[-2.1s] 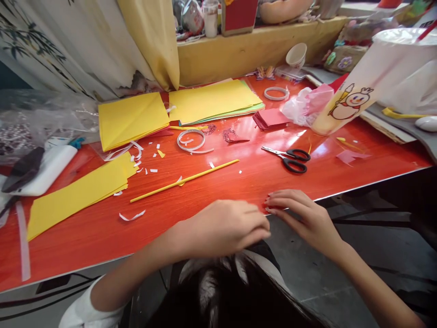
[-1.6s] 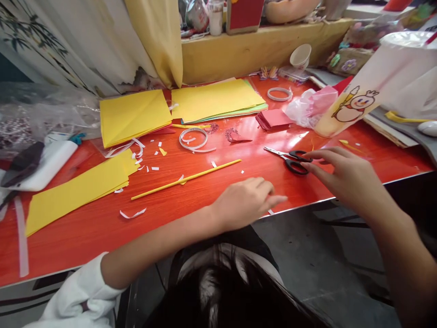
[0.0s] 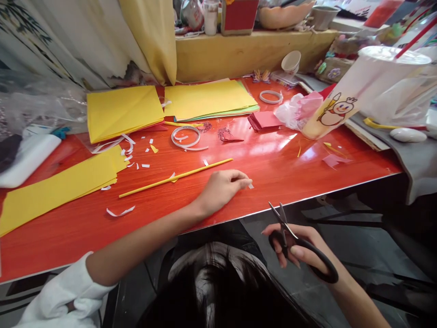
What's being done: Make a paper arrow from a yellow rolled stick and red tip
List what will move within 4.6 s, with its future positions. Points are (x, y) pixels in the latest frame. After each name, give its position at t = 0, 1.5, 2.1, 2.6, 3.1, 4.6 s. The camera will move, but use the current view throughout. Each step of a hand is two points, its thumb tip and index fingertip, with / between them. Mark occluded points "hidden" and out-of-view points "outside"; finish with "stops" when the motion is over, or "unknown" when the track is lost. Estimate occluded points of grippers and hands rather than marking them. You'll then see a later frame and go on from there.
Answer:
black-handled scissors: (292, 241) (258, 221) (257, 158) (236, 160) stops
yellow rolled paper stick: (177, 178) (177, 178) (177, 178) (175, 177) (179, 173) (177, 157)
small piece of white tape: (251, 186) (255, 188) (162, 158) (159, 156) (156, 154) (162, 157)
left hand: (255, 183)/(254, 190) (252, 183)/(248, 192) (162, 155)/(164, 154) (165, 173)/(174, 162) (155, 155)/(157, 151) (162, 157)/(160, 153)
right hand: (286, 247)/(264, 234) (242, 221)/(244, 223) (258, 165)/(266, 153) (185, 173)/(188, 172) (183, 172)/(187, 172) (177, 161)/(176, 162)

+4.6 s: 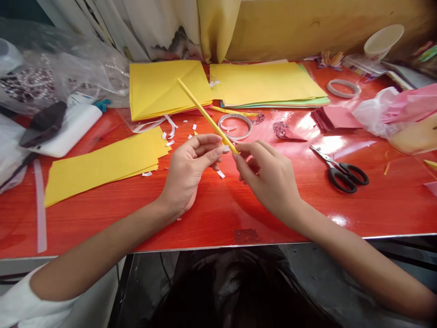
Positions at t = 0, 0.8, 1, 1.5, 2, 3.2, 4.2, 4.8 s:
yellow rolled paper stick: (234, 150) (238, 150) (236, 150) (238, 150) (239, 151) (238, 152) (234, 154) (229, 160)
left hand: (228, 149)/(223, 142) (219, 146)/(220, 146) (224, 147)/(224, 144) (219, 146)/(223, 142) (218, 144)/(222, 142) (220, 148)/(226, 143) (228, 151)/(221, 143) (213, 127)/(227, 136)
right hand: (239, 156)/(235, 156) (242, 155)/(239, 156) (242, 156)/(239, 157) (242, 154)/(239, 156) (243, 156)/(241, 156) (241, 157)/(240, 158) (239, 161)/(235, 162) (237, 162)/(227, 177)

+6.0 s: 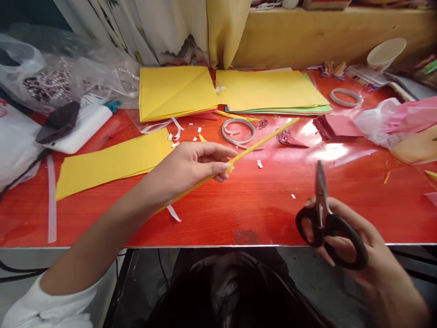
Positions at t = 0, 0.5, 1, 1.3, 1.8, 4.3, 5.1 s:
black-handled scissors: (325, 221) (276, 212) (267, 217) (267, 219) (266, 217) (294, 182) (294, 182)
yellow rolled paper stick: (229, 165) (242, 158) (247, 163) (248, 165) (249, 165) (238, 180) (242, 183)
left hand: (231, 165)/(237, 157) (242, 163)/(240, 152) (247, 168)/(242, 159) (249, 169)/(243, 161) (247, 169)/(245, 163) (245, 190)/(244, 190) (244, 174)/(243, 180)
right hand: (324, 234)/(308, 209) (269, 230)/(256, 196) (263, 237)/(252, 201) (263, 240)/(250, 201) (260, 235)/(250, 204) (274, 184)/(258, 166) (254, 187)/(251, 182)

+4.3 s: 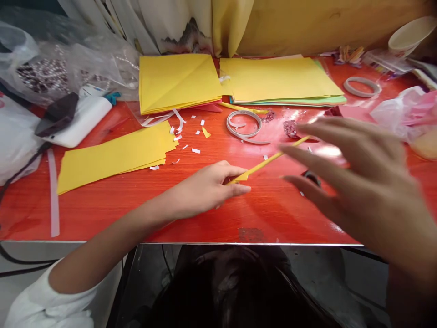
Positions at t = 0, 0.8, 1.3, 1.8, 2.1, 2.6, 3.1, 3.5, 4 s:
yellow rolled paper stick: (244, 176) (250, 179) (260, 188) (266, 188) (264, 191) stops
left hand: (253, 187)/(251, 187) (253, 170)/(250, 177) (256, 177)/(257, 184) (252, 190)/(268, 181) (248, 193)/(260, 182) (247, 198)/(256, 191) (247, 200)/(254, 198) (249, 199)/(253, 191) (249, 199)/(249, 197)
right hand: (285, 181)/(268, 161) (263, 184)/(259, 178) (260, 193)/(254, 195) (263, 194)/(259, 195) (260, 198)/(256, 199) (258, 199)/(254, 199) (256, 201)/(253, 198) stops

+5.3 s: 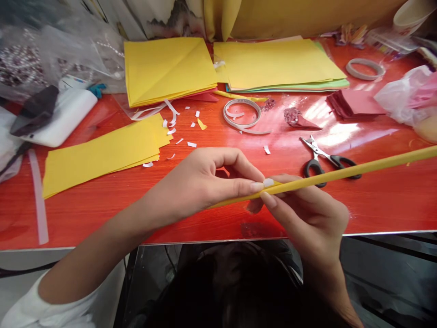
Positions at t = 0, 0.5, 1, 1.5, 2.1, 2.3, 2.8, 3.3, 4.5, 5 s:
yellow rolled paper stick: (269, 190) (268, 191) (270, 192) (266, 192) (267, 191) (266, 191) (266, 191) (264, 192) (271, 178) (279, 177)
left hand: (260, 186)/(261, 190) (262, 187)/(255, 195) (262, 188)/(256, 199) (256, 188)/(253, 199) (255, 188)/(253, 197) (255, 185)/(252, 195) (258, 187)/(253, 197) (255, 184)/(251, 197) (253, 184)/(274, 182) (248, 195)/(276, 188)
right hand: (259, 201)/(259, 185) (255, 203)/(252, 201) (256, 202)/(252, 199) (255, 204)/(250, 202) (254, 202)/(251, 200) (254, 201)/(251, 200) (253, 202)/(251, 202) (255, 201)/(250, 198) (298, 167)/(284, 169) (303, 164)/(287, 169)

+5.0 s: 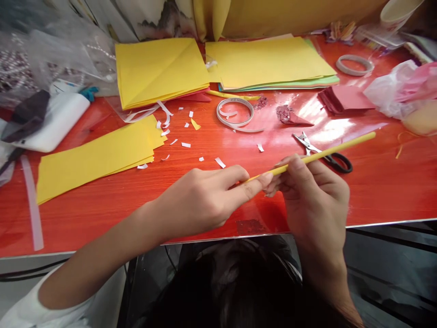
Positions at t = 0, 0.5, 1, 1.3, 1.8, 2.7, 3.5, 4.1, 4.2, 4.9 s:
yellow rolled paper stick: (270, 174) (265, 181) (287, 180) (303, 195) (276, 211) (246, 115) (275, 230) (280, 224) (279, 220) (282, 214)
left hand: (240, 193)/(267, 185) (262, 189)/(259, 194) (258, 218)/(250, 231) (253, 133)/(250, 139) (270, 99)/(254, 117) (144, 45)/(148, 63) (256, 114)/(237, 130) (267, 123)/(237, 139) (268, 124)/(239, 139) (269, 126)/(238, 141)
right hand: (292, 160)/(277, 165) (276, 170)/(266, 176) (332, 148)/(310, 154) (281, 139)/(272, 151) (255, 130)/(239, 144) (288, 98)/(249, 101) (245, 141)/(221, 157) (248, 143)/(236, 162) (250, 142)/(237, 162) (248, 148)/(237, 162)

